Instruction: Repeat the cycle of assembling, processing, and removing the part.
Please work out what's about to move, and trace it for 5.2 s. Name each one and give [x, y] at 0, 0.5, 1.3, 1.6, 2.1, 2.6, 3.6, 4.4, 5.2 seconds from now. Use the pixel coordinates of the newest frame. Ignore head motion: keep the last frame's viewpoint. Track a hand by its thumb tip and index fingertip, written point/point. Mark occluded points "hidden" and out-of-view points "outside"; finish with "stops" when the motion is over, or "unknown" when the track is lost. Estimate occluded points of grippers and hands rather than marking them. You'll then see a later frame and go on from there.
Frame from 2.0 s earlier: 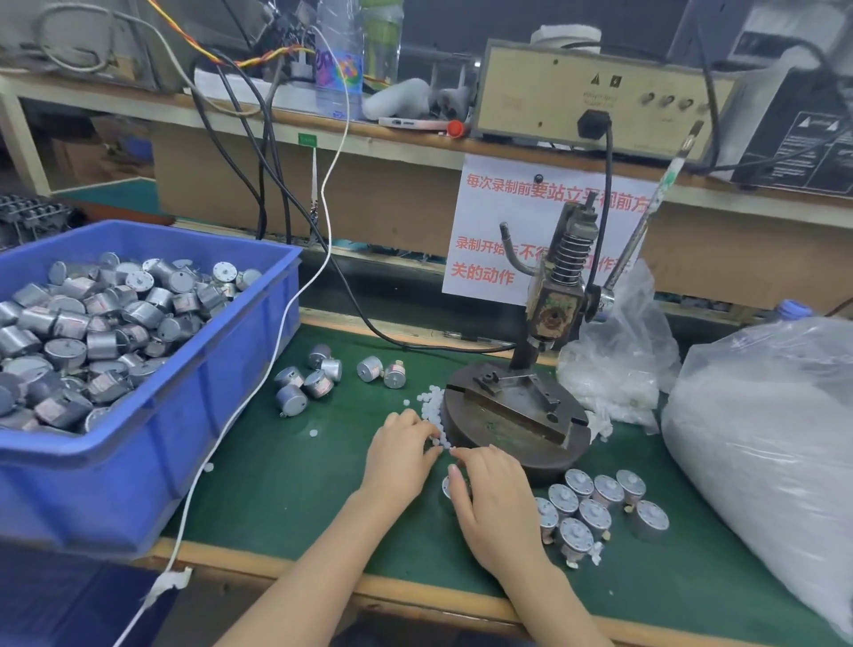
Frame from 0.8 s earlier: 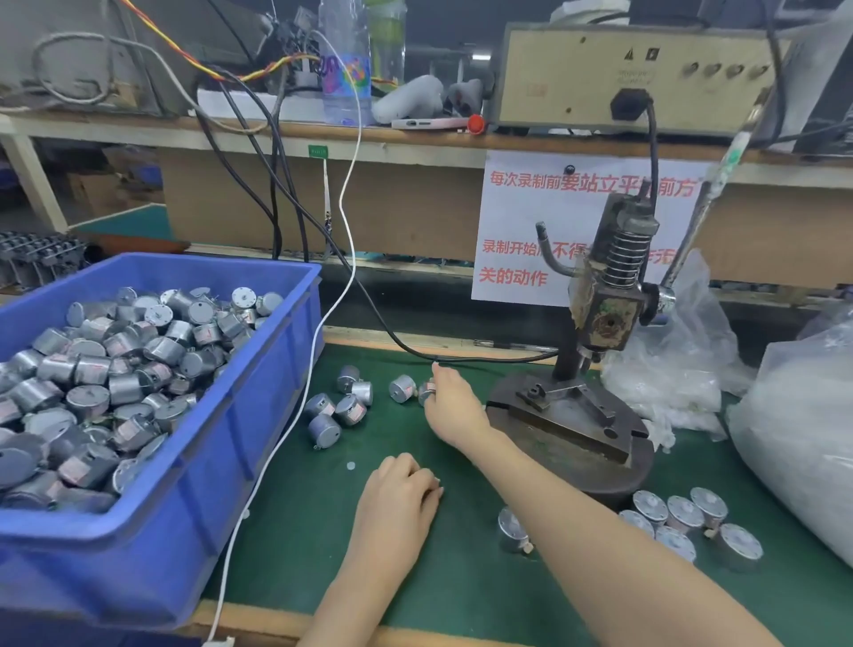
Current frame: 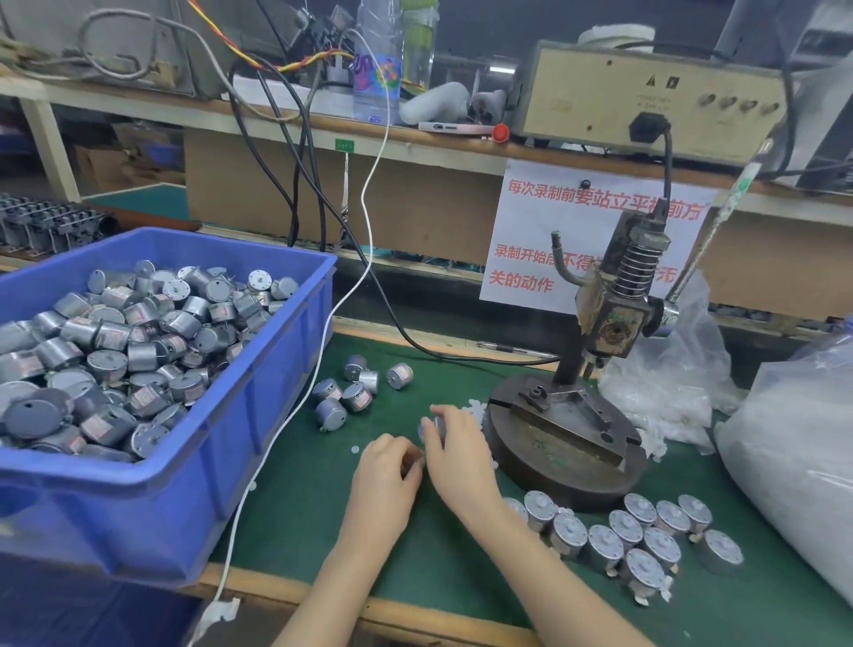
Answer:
small silver cylindrical motor: [433, 430] [427, 461] [425, 469] [426, 467] [428, 465] [431, 462] [419, 461] [577, 404] [575, 404]
tiny white plastic gear: hidden hidden hidden hidden hidden hidden [410, 455] [578, 397] [577, 396]
left hand: [417, 457]/[419, 459] [433, 464]/[427, 471] [393, 462]/[417, 469] [392, 457]/[412, 458] [393, 458]/[417, 460] [439, 465]/[427, 463] [393, 474]/[423, 452] [380, 459]/[402, 450] [380, 459]/[400, 453]
right hand: [425, 417]/[431, 403] [433, 440]/[433, 414] [425, 450]/[436, 418] [411, 454]/[423, 415] [419, 455]/[426, 417] [445, 445]/[427, 447] [413, 472]/[410, 439] [565, 403]/[586, 395] [690, 258]/[682, 246]

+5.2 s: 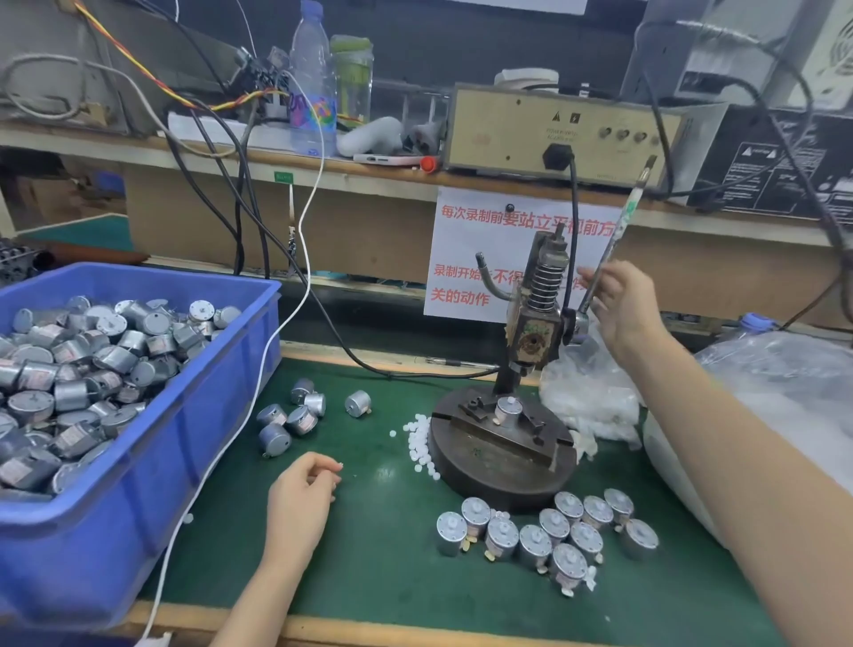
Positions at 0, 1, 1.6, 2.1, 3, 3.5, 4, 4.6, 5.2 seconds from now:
small silver cylindrical motor: [508, 411] [508, 411] [502, 422] [451, 489] [448, 495] stops
small silver cylindrical motor: [359, 404] [359, 404] [359, 404] [359, 404] [359, 404] [361, 411] [357, 431] [337, 489] [337, 485]
tiny white plastic gear: [509, 403] [509, 403] [502, 414] [451, 484] hidden hidden hidden hidden hidden
left hand: [323, 480]/[342, 472] [323, 482]/[343, 475] [389, 521]/[396, 490] [423, 485]/[422, 447] [354, 485]/[353, 488] [335, 477]/[335, 481] [339, 486]/[336, 476] [296, 466]/[310, 457] [293, 470]/[308, 457]
right hand: [594, 272]/[590, 261] [576, 362]/[584, 346] [493, 419]/[510, 393] [431, 483]/[437, 448] [363, 401]/[346, 365] [364, 410]/[362, 395] [347, 419]/[349, 414] [331, 469]/[331, 436] [319, 478]/[327, 434]

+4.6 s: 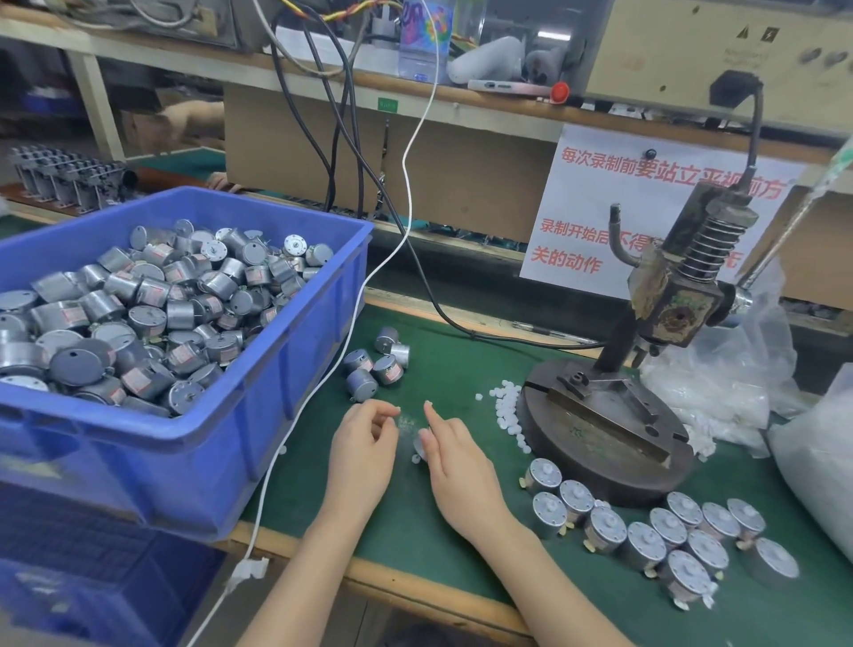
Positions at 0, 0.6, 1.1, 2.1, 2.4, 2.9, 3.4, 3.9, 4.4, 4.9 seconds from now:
small silver cylindrical motor: [422, 446] [423, 441] [423, 438] [453, 435] [443, 426] [429, 424] [435, 431] [577, 389] [620, 391] [619, 394]
tiny white plastic gear: hidden hidden hidden hidden hidden [423, 416] [435, 423] [577, 381] [621, 384] [622, 384]
left hand: [384, 416]/[398, 409] [380, 419]/[396, 409] [366, 423]/[369, 406] [466, 453]/[454, 406] [445, 436]/[451, 399] [429, 426]/[430, 383] [430, 436]/[434, 392] [401, 424]/[409, 421] [402, 424]/[411, 425] [403, 425]/[410, 428]
right hand: [421, 425]/[420, 390] [408, 432]/[417, 388] [382, 477]/[402, 430] [464, 408]/[436, 395] [439, 415]/[429, 387] [420, 449]/[420, 404] [418, 448]/[421, 428] [549, 389]/[564, 380] [604, 393]/[641, 372] [691, 350]/[717, 325]

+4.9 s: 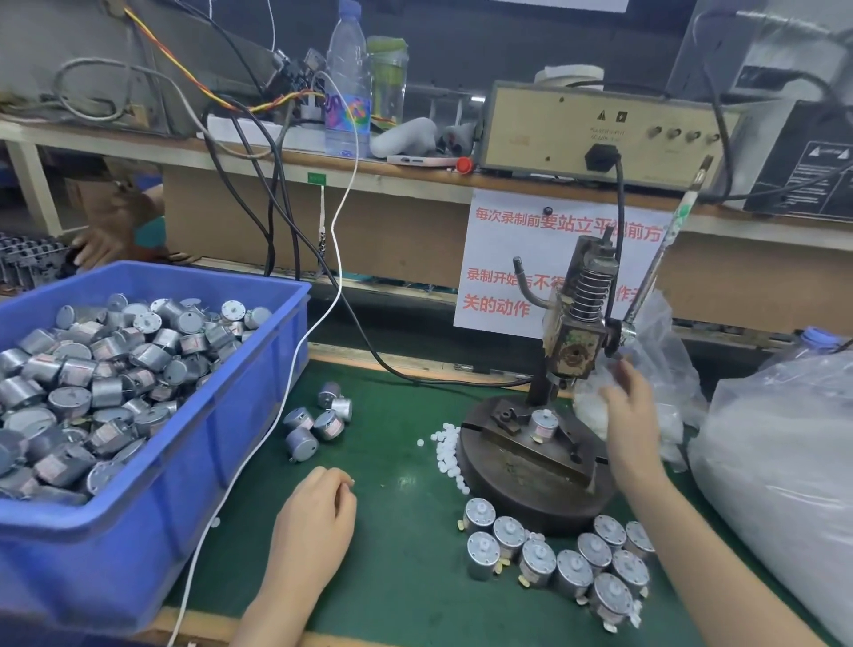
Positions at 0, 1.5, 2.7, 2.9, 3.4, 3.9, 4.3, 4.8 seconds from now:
small silver cylindrical motor: [544, 426] [541, 427] hidden hidden hidden [455, 519] stops
left hand: [341, 480]/[350, 483] [343, 481]/[351, 486] [341, 478]/[349, 484] [341, 478]/[349, 483] [334, 480]/[347, 484] [326, 479]/[341, 481] [339, 487]/[352, 485] [368, 499]/[359, 504]
right hand: [596, 380]/[617, 354] [533, 424]/[548, 410] [452, 470]/[442, 457] [455, 470]/[436, 466] [456, 468]/[442, 456] [372, 481]/[376, 480] [369, 497]/[361, 492] [322, 436]/[314, 418]

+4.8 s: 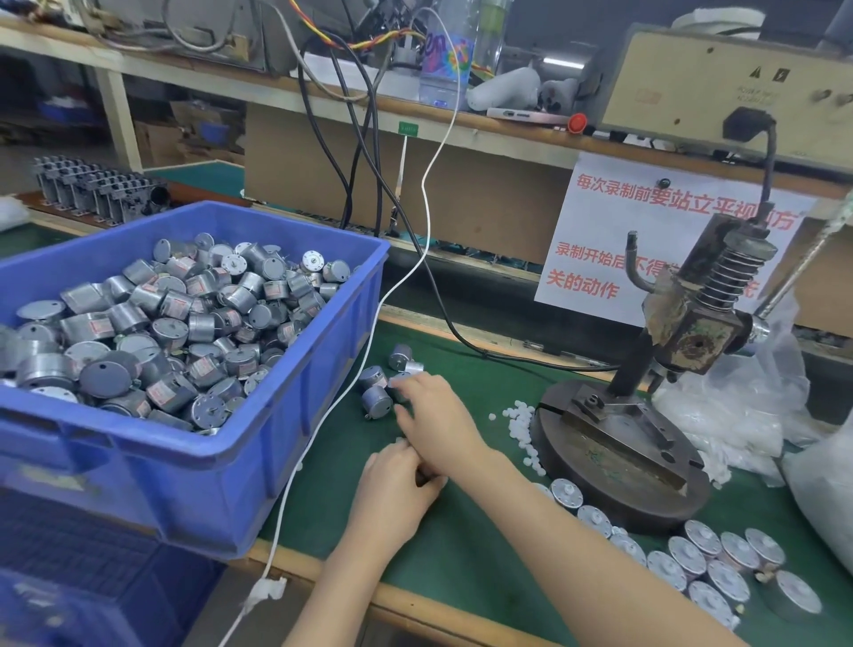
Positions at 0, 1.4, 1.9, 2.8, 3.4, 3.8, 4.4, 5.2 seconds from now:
small silver cylindrical motor: [399, 390] [466, 453] [443, 471] hidden hidden [439, 466] [440, 470] hidden
left hand: [443, 466]/[434, 469] [424, 452]/[428, 462] [416, 444]/[420, 451] [413, 450]/[425, 446] [406, 452]/[415, 460] [405, 450]/[421, 444] stops
right hand: [400, 397]/[391, 379] [466, 445]/[462, 416] [443, 456]/[443, 412] [423, 463]/[424, 414] [424, 469]/[419, 417] [438, 455]/[442, 413] [438, 454]/[440, 415] [422, 466]/[419, 417]

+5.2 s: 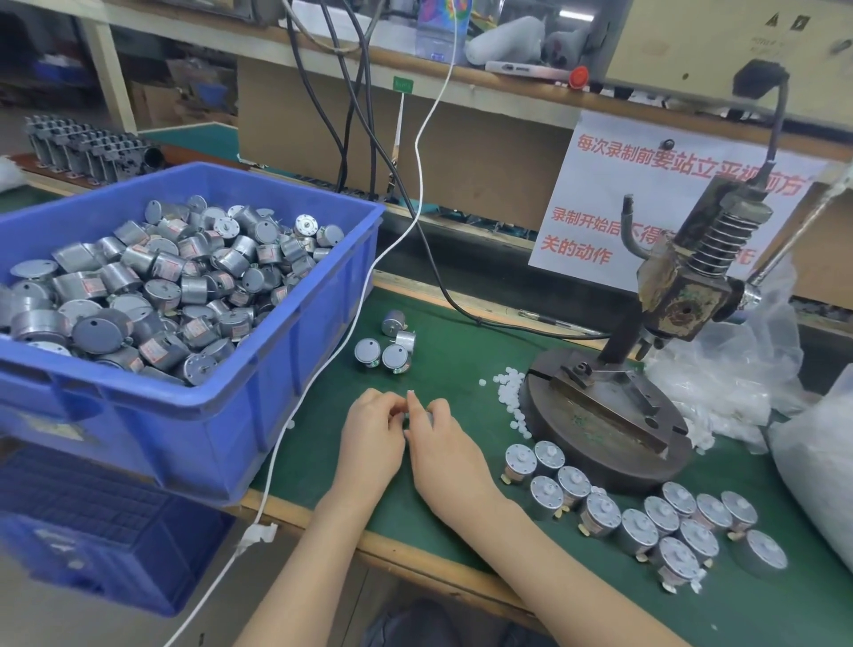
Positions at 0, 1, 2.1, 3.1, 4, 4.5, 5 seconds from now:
small silver cylindrical motor: hidden [521, 402] [622, 379] [623, 384] [623, 384] [611, 388] [493, 431]
metal press lever with green and white tape: [812, 213] [812, 213] [812, 213] [849, 187] outside stops
left hand: [390, 410]/[406, 406] [411, 416]/[423, 420] [408, 414]/[415, 416] [405, 418]/[419, 423] [427, 423]/[416, 408] [424, 421]/[418, 422] [425, 415]/[423, 415]
right hand: [410, 427]/[408, 380] [494, 395]/[500, 391] [605, 375]/[634, 378] [799, 210]/[814, 196] [682, 373]/[677, 359] [597, 381]/[615, 363] [478, 427]/[486, 405]

